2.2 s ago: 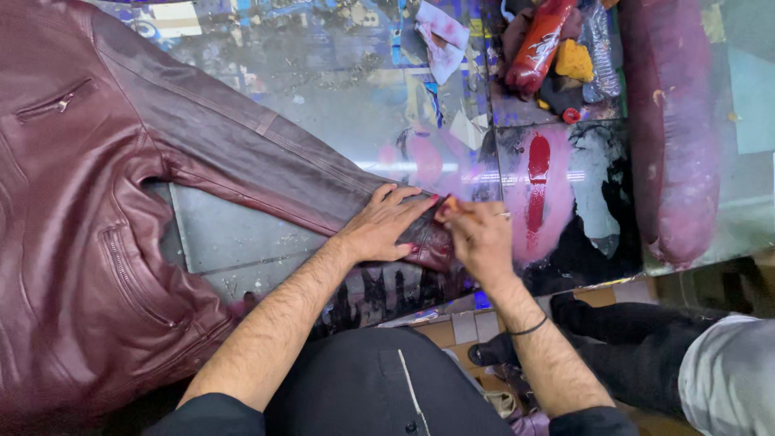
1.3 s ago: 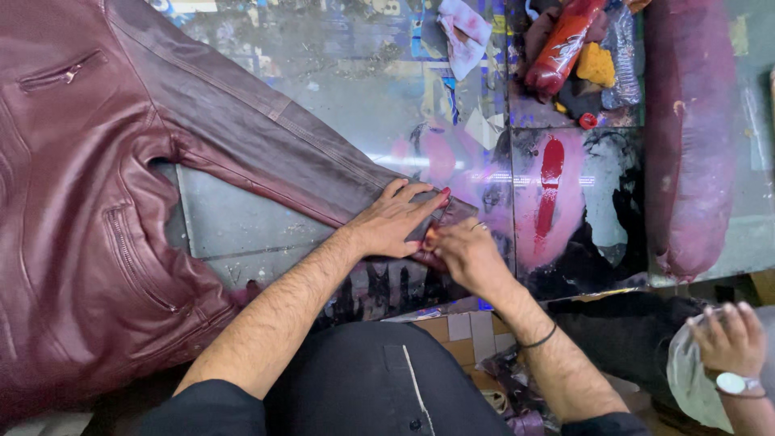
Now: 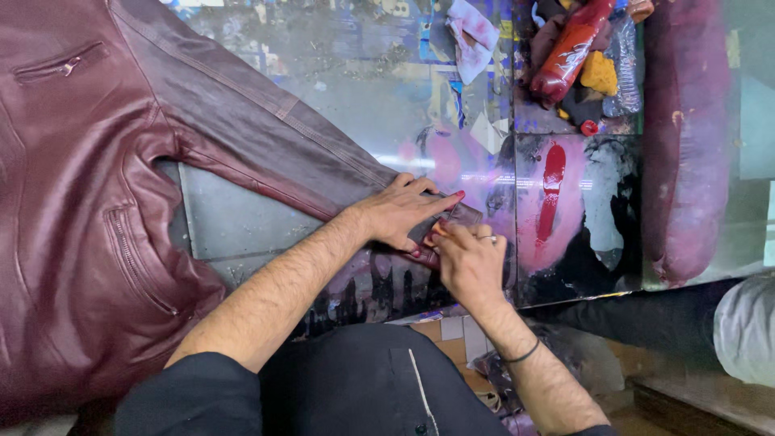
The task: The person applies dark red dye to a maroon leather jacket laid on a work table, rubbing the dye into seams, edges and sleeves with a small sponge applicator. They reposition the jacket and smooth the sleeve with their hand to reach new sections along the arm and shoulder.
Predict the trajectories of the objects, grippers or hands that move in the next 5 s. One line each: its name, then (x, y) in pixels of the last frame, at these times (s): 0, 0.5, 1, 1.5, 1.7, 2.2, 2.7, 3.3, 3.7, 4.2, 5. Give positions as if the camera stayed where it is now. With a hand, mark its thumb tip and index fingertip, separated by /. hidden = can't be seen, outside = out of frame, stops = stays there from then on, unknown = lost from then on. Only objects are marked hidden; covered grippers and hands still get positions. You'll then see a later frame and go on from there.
small orange sponge stained with red dye: (436, 233) (446, 228) (425, 254) (445, 247) (438, 246) (446, 234) (441, 242) (429, 260) (449, 234) (463, 231) (445, 248)
right hand: (450, 244)/(445, 233) (448, 247)/(438, 238) (443, 263)/(431, 254) (447, 267)/(438, 250) (449, 270)/(440, 251) (448, 259)/(438, 247) (450, 253)/(440, 239) (447, 277)/(433, 263) (448, 256)/(442, 236) (466, 248)/(457, 236) (458, 265)/(452, 249)

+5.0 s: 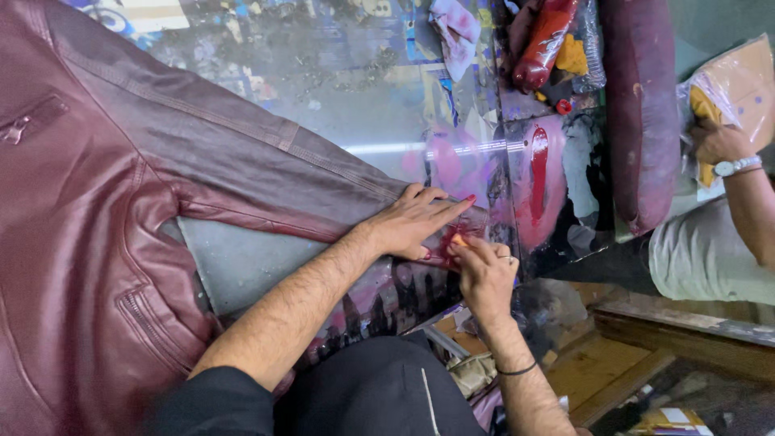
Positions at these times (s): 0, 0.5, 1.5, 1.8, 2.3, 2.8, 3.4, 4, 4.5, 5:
small orange sponge stained with red dye: (455, 242) (460, 228) (460, 270) (448, 257) (461, 212) (556, 216) (541, 183) (539, 200) (465, 236) (460, 208)
left hand: (427, 258)/(470, 195) (412, 257)/(448, 199) (418, 248)/(436, 219) stops
right hand: (470, 257)/(463, 243) (462, 244)/(461, 232) (460, 285)/(468, 272) (453, 272)/(454, 260) (465, 228)/(462, 219) (549, 201)/(558, 192) (535, 193)/(538, 184) (542, 211)/(545, 199) (473, 250)/(471, 239) (469, 224)/(463, 214)

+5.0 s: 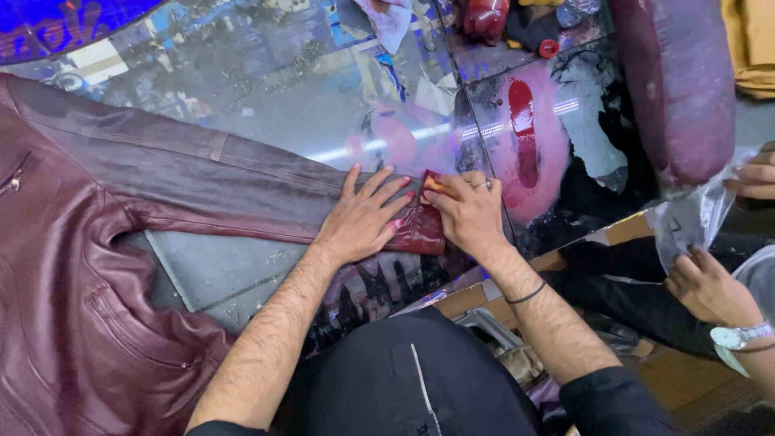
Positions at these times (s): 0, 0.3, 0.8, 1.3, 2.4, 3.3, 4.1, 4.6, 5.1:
small orange sponge stained with red dye: (432, 184) (444, 187) (430, 190) (429, 192) (441, 233) (555, 135) (541, 169) (451, 252) (434, 267)
left hand: (397, 228)/(408, 197) (397, 227)/(409, 196) (397, 225)/(408, 195) (397, 224)/(408, 194) (394, 223)/(409, 192) (294, 218)/(290, 182) (257, 226)/(241, 195) (264, 221)/(255, 186) (246, 234)/(265, 194)
right hand: (447, 201)/(436, 191) (455, 205)/(445, 196) (438, 204)/(431, 200) (435, 210)/(425, 203) (437, 250)/(431, 238) (537, 145)/(547, 132) (533, 185)/(528, 173) (458, 268)/(484, 242) (446, 286)/(444, 244)

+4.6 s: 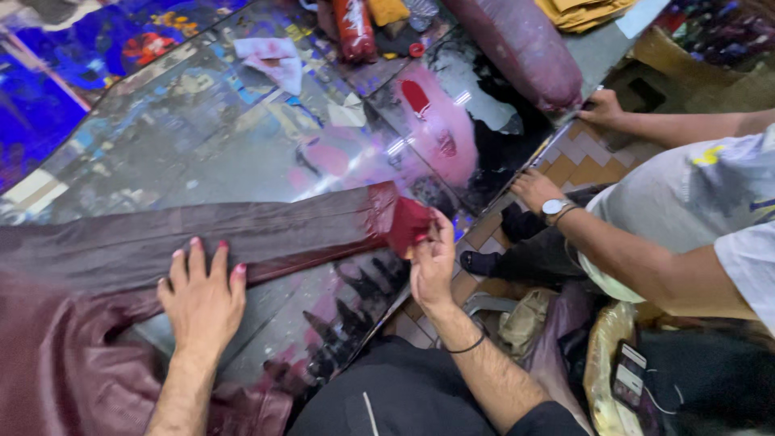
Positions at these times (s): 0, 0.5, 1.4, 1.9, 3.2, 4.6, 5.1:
small orange sponge stained with red dye: (411, 225) (401, 239) (396, 253) (368, 236) (370, 214) (397, 215) (320, 254)
left hand: (241, 272)/(221, 246) (229, 289)/(233, 246) (309, 263)/(313, 231) (311, 276)/(307, 214) (314, 276)/(306, 211) (309, 272)/(305, 210) (279, 285)/(272, 205)
right hand: (421, 234)/(433, 207) (416, 248)/(401, 218) (397, 258)/(416, 234) (355, 247)/(351, 240) (357, 226)/(356, 224) (386, 225)/(390, 213) (340, 260)/(329, 250)

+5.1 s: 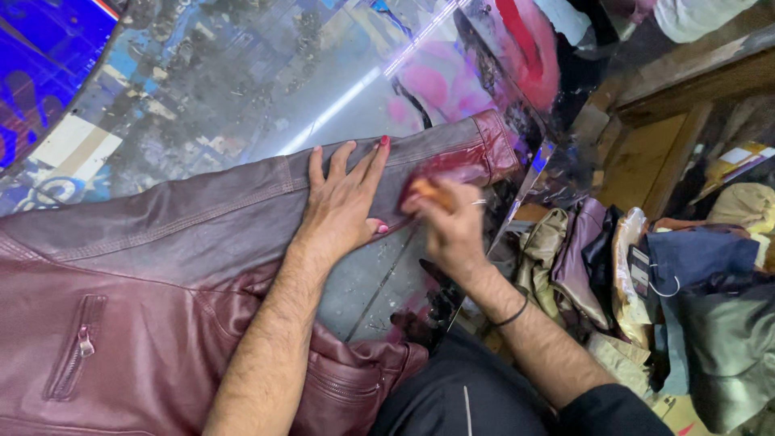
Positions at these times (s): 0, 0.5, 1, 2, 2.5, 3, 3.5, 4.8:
small orange sponge stained with red dye: (423, 193) (438, 155) (459, 151) (469, 154) (546, 45) (546, 42) (508, 159) (359, 183)
left hand: (384, 231)/(383, 139) (383, 231)/(379, 135) (383, 233)/(377, 139) (381, 234)/(378, 145) (387, 233)/(384, 149) (368, 209)/(381, 162) (352, 242)/(360, 147) (309, 266)/(298, 165)
right hand: (447, 197)/(437, 188) (418, 176)/(416, 167) (466, 164)/(461, 153) (456, 180)/(449, 167) (542, 21)/(544, 11) (537, 43)/(533, 31) (513, 156)/(522, 137) (358, 194)/(356, 185)

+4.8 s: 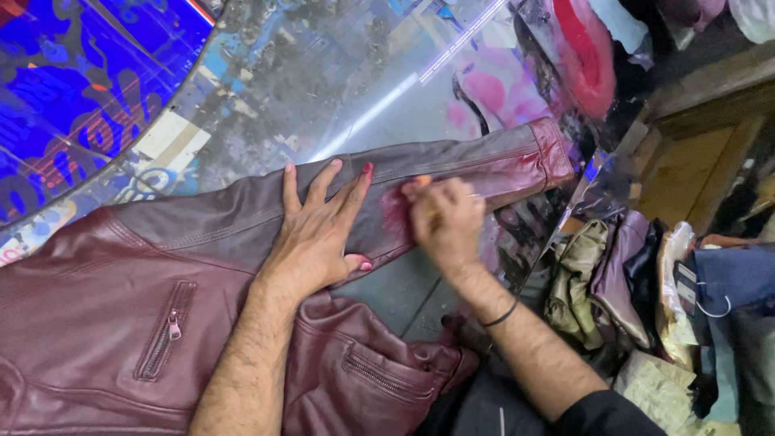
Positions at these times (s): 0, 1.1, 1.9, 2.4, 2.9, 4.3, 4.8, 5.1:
small orange sponge stained with red dye: (418, 185) (466, 165) (510, 150) (508, 147) (407, 169) (385, 179) (373, 182) (397, 177)
left hand: (365, 265)/(365, 165) (367, 267)/(364, 165) (369, 262)/(368, 165) (356, 230)/(347, 143) (356, 229)/(343, 139) (354, 231)/(339, 142) stops
right hand: (416, 196)/(416, 187) (465, 181)/(466, 174) (504, 157)/(509, 150) (505, 155)/(511, 148) (398, 173)/(398, 166) (378, 188)/(384, 181) (376, 187)/(381, 182) (399, 186)/(404, 181)

